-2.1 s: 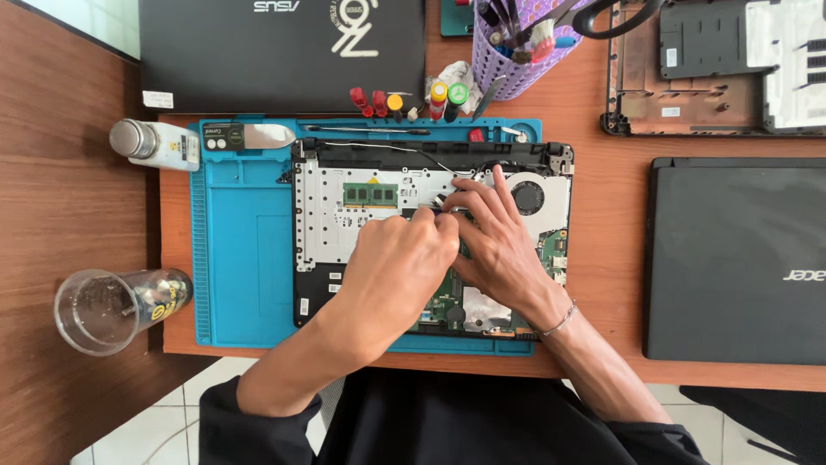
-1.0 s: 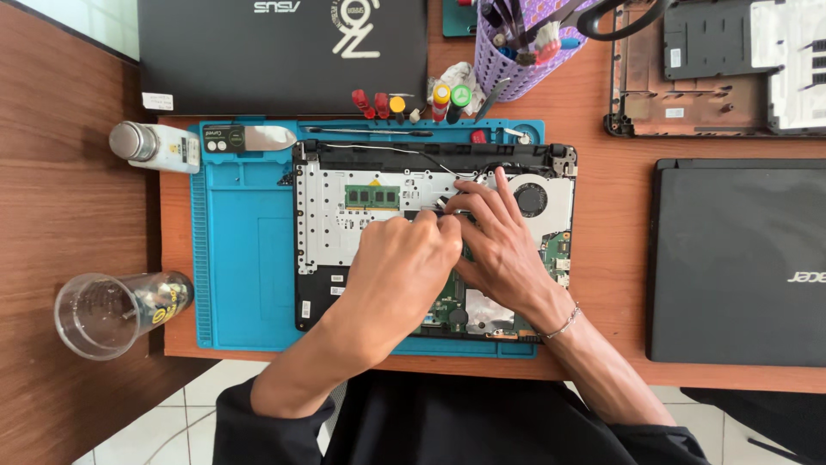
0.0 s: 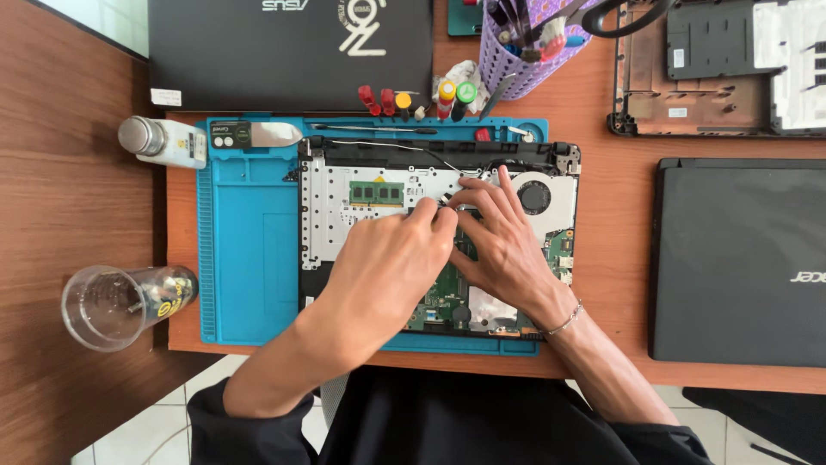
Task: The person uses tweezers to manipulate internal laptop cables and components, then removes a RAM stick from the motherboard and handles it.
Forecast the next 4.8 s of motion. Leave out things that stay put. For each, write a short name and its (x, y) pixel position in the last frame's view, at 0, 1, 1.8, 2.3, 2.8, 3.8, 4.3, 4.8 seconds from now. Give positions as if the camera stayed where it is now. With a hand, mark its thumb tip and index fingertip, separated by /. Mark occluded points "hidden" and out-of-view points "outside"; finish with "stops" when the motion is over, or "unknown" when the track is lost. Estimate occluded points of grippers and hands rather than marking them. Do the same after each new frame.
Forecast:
left hand: (422, 249)/(430, 225) (433, 245)/(437, 228) (430, 235)/(435, 213) (417, 242)/(416, 236) (417, 233)/(425, 219) (409, 237)/(416, 222) (420, 239)/(425, 222) (433, 241)/(432, 230)

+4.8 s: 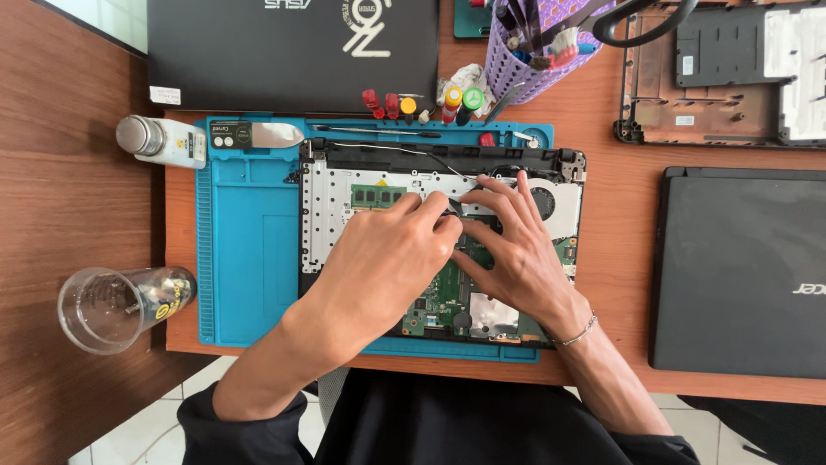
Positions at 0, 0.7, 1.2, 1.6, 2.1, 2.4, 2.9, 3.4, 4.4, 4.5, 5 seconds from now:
left hand: (437, 248)/(437, 237) (427, 251)/(434, 235) (429, 260)/(448, 233) (445, 256)/(451, 233) (443, 258)/(446, 239) (449, 250)/(439, 242) (428, 254)/(433, 234) (442, 252)/(440, 238) (432, 256)/(443, 225) (429, 259)/(442, 230) (449, 249)/(453, 219)

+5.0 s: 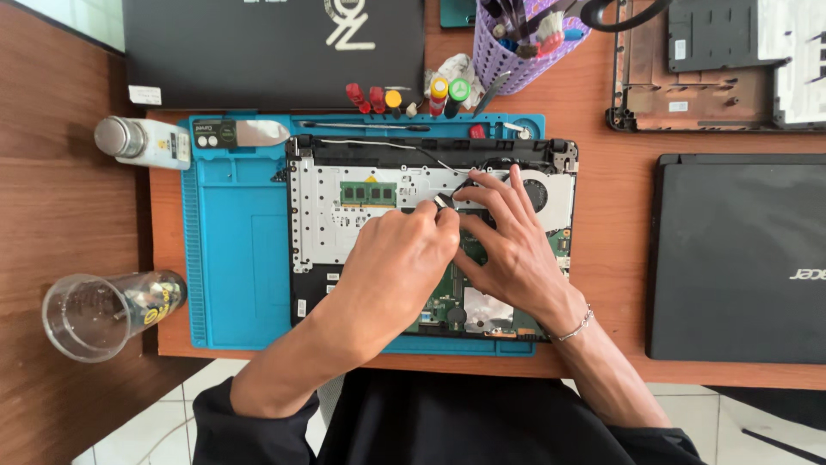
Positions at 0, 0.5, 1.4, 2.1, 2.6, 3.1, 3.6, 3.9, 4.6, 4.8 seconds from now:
left hand: (438, 247)/(441, 217) (431, 247)/(439, 214) (426, 249)/(435, 211) (409, 251)/(417, 230) (412, 238)/(415, 232) (431, 244)/(440, 224) (431, 251)/(438, 238) (431, 242)/(433, 226) (415, 252)/(431, 222) (427, 239)/(435, 213)

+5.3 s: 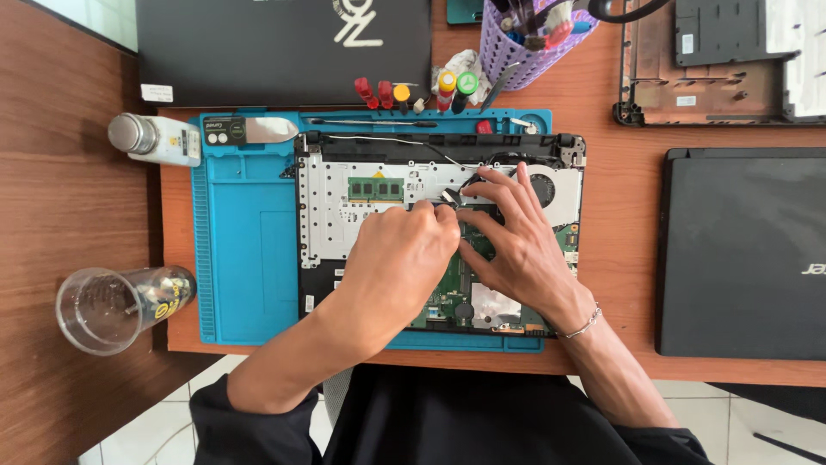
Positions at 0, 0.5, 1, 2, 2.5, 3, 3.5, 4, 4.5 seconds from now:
green-handled screwdriver: hidden hidden (334, 251) (262, 262) stops
left hand: (424, 244)/(427, 229) (412, 237)/(414, 227) (357, 252)/(350, 239) (267, 266)/(255, 271) (270, 265)/(260, 274) (345, 236)/(330, 226) (419, 223)/(417, 204) stops
right hand: (461, 243)/(457, 214) (457, 241)/(456, 215) (473, 246)/(470, 203) (469, 251)/(466, 213) (489, 236)/(488, 193) (504, 225)/(506, 194) (464, 237)/(452, 207) (461, 240)/(448, 211) (457, 244)/(448, 206)

